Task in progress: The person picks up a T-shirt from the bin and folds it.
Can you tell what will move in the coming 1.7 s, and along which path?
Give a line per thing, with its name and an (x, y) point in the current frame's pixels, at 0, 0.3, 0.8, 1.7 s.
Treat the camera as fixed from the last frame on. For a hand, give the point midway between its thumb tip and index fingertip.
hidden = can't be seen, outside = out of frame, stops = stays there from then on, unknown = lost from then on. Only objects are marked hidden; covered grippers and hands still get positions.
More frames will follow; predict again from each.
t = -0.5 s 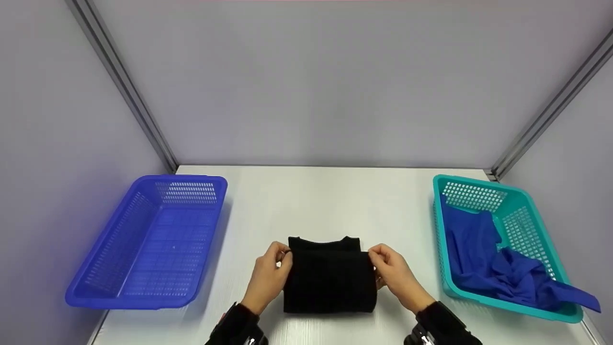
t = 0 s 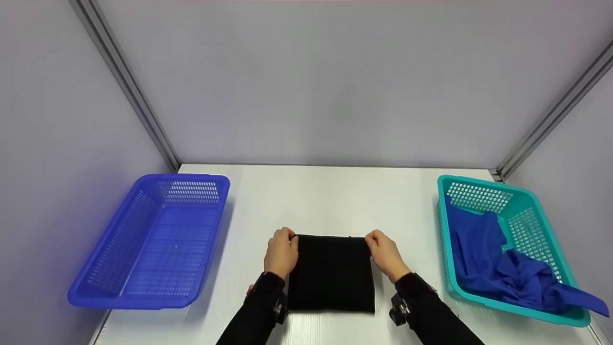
right hand: (365, 240) (360, 241) (364, 255) unknown

